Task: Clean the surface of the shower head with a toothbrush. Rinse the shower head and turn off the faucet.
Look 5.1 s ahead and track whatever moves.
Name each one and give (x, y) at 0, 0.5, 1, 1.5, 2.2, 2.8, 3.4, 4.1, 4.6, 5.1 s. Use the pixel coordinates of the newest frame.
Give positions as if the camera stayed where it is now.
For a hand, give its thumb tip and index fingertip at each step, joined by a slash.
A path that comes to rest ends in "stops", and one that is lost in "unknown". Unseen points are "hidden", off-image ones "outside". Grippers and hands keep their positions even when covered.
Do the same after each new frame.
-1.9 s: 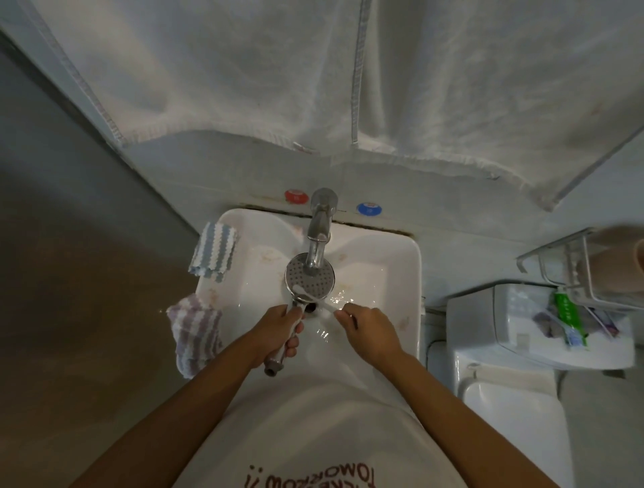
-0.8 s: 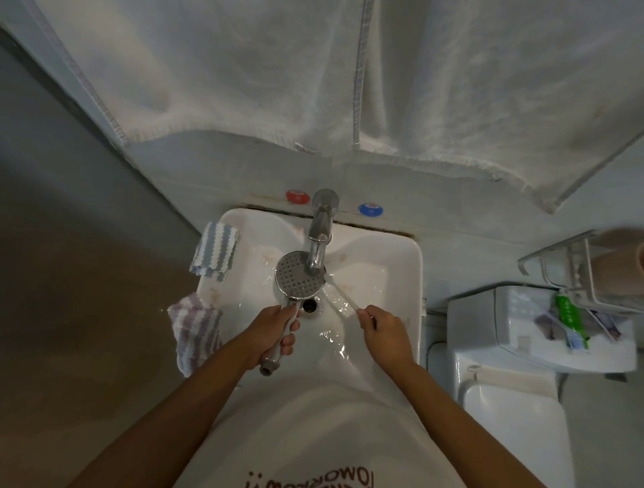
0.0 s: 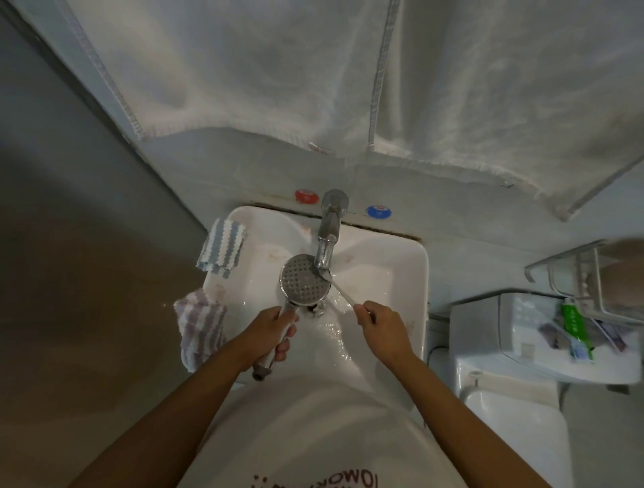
chrome handheld shower head: (292, 305) (298, 306) (305, 306) (302, 303) (297, 302) (302, 300) (314, 301) (328, 305) (329, 309) (320, 310)
white toothbrush: (348, 299) (343, 302) (343, 304) (339, 313) (376, 325) (374, 319) (372, 309) stops
left hand: (295, 312)/(299, 322) (301, 312)/(304, 323) (308, 310)/(311, 321) (306, 308)/(309, 319) (301, 309)/(306, 318) (307, 307)/(312, 316) (309, 286)/(305, 296) (331, 265)/(324, 267) (321, 264)/(317, 269) (308, 260)/(308, 272)
right hand: (359, 304)/(365, 326) (356, 309)/(364, 330) (354, 311)/(364, 331) (350, 318)/(361, 336) (389, 347)/(387, 353) (379, 328)/(381, 333) (315, 262)/(318, 259) (336, 262)/(323, 264) (333, 261)/(326, 269) (317, 266)/(316, 271)

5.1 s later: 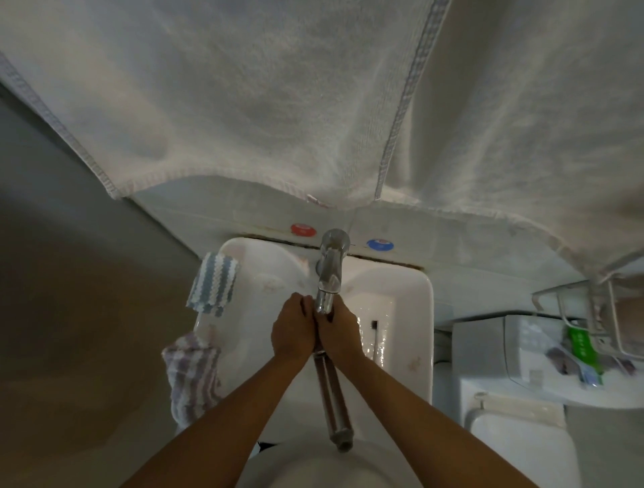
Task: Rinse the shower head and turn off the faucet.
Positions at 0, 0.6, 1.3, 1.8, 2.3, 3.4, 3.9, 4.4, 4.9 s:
chrome handheld shower head: (321, 354) (322, 343) (335, 337) (333, 342) (332, 336) (372, 337) (395, 329) (417, 337) (397, 380)
left hand: (307, 299)/(307, 311) (316, 307)/(301, 295) (328, 337)/(337, 313) (317, 327)/(319, 302) (304, 298)/(331, 300) (300, 301)/(307, 333) (289, 366)/(297, 385) (244, 392)/(251, 411) (259, 415)/(263, 431)
right hand: (316, 305)/(316, 311) (317, 316)/(314, 332) (347, 348)/(351, 355) (344, 354)/(345, 359) (339, 341)/(335, 344) (368, 355)/(372, 361) (391, 342)/(392, 352) (396, 350)/(401, 366) (385, 390)/(388, 398)

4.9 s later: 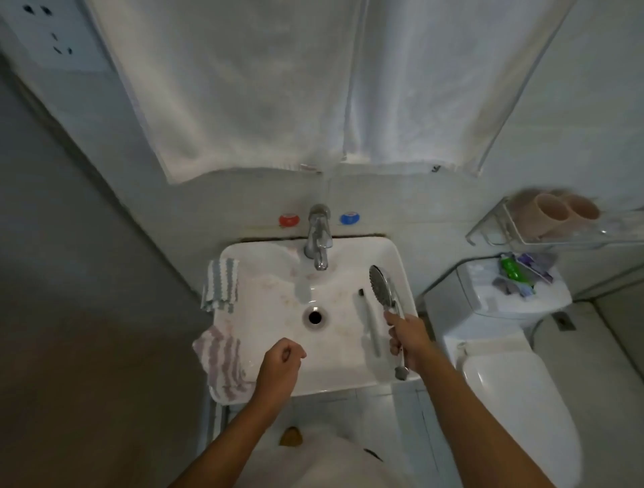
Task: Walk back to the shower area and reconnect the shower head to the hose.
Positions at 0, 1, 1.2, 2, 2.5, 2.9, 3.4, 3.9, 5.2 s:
chrome handheld shower head: (391, 306) outside outside outside outside outside outside outside (609, 392)
flexible metal shower hose: hidden (604, 294) (604, 294) (604, 294) (604, 294) (604, 294) (604, 294) (604, 294) (540, 341)
left hand: (296, 352)/(304, 360) outside outside outside outside outside outside outside (541, 382)/(546, 377)
right hand: (385, 316)/(389, 321) outside outside outside outside outside outside outside (605, 394)/(605, 397)

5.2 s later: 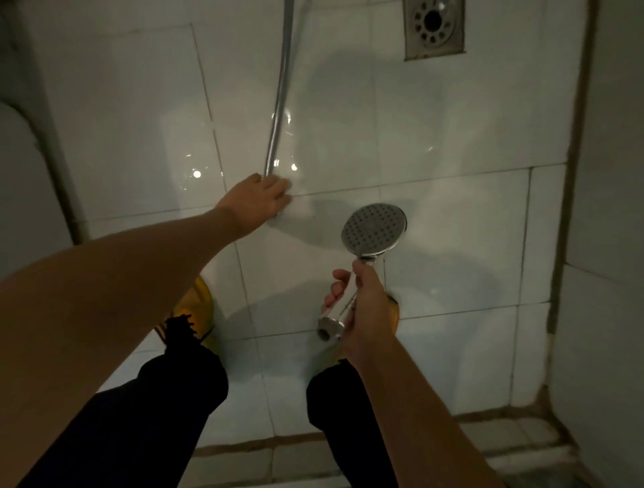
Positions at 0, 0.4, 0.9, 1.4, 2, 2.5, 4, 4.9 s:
chrome handheld shower head: (366, 259) (445, 259) hidden hidden hidden hidden hidden hidden
flexible metal shower hose: (281, 91) (248, 12) hidden hidden hidden hidden hidden hidden
left hand: (255, 210)/(277, 198) (302, 206)/(312, 193) unknown
right hand: (351, 264)/(333, 276) (418, 262)/(388, 279) unknown

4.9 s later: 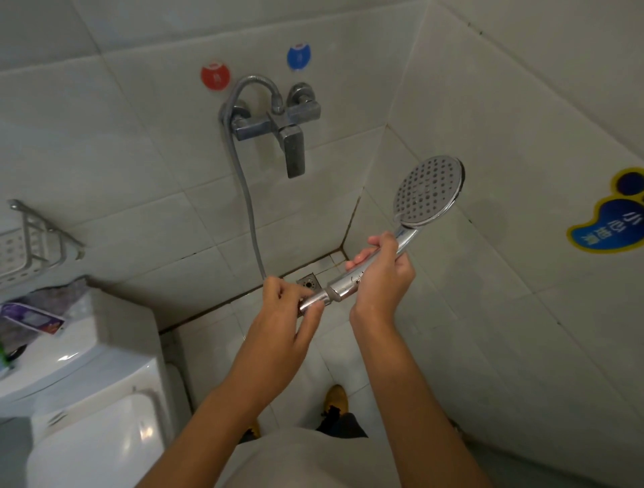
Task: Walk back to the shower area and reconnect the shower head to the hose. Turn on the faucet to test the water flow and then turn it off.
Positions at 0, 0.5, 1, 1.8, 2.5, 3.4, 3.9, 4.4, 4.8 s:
chrome handheld shower head: (406, 232) (405, 229) (404, 227) (406, 224) (429, 215) (459, 223) (437, 218) (421, 194) (413, 195)
flexible metal shower hose: (256, 247) (253, 245) (255, 242) (263, 247) (299, 248) (327, 248) (310, 264) (296, 260) (294, 261)
left hand: (320, 304)/(319, 294) (328, 304)/(314, 275) (324, 302)/(317, 283) (332, 297)/(326, 285) (369, 295)/(357, 286) (404, 296)/(383, 286) (291, 194)/(277, 186) (292, 174)/(292, 187) (292, 175)/(294, 189)
right hand: (381, 236)/(368, 241) (382, 232)/(367, 237) (381, 230)/(366, 236) (384, 229)/(369, 235) (407, 221)/(393, 228) (441, 229)/(429, 238) (426, 227)/(422, 240) (411, 202)/(411, 216) (405, 204)/(408, 218)

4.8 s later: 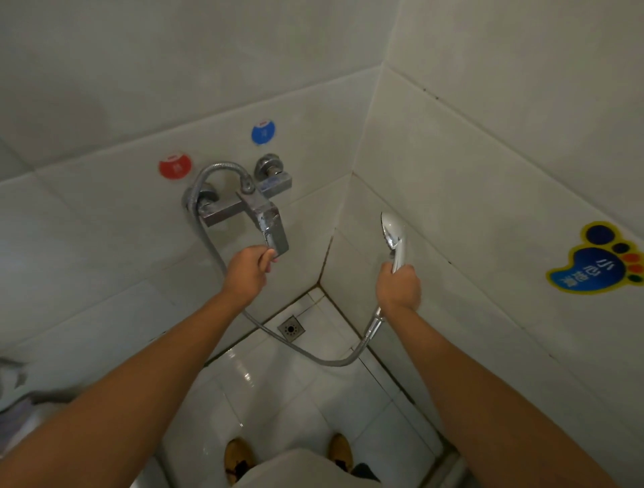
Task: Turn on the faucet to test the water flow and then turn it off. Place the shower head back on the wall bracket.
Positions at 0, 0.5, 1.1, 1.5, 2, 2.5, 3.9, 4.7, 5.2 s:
chrome handheld shower head: (397, 255) (394, 261) (394, 260) (393, 262) (397, 267) (399, 271) (357, 244) (330, 90) hidden
flexible metal shower hose: (285, 342) (285, 352) (281, 347) (280, 341) (280, 343) (283, 345) (274, 349) (336, 239) outside
left hand: (270, 251)/(274, 264) (270, 251)/(275, 263) (270, 251)/(274, 262) (274, 255)/(271, 266) (274, 255)/(270, 265) (273, 255)/(266, 267) (355, 288)/(355, 282) (332, 102)/(320, 84) unknown
right hand: (391, 265)/(395, 277) (379, 266)/(380, 281) (375, 276)/(377, 288) (373, 276)/(378, 288) (378, 284)/(380, 292) (378, 285)/(381, 297) (353, 259)/(351, 259) (319, 87)/(329, 71) unknown

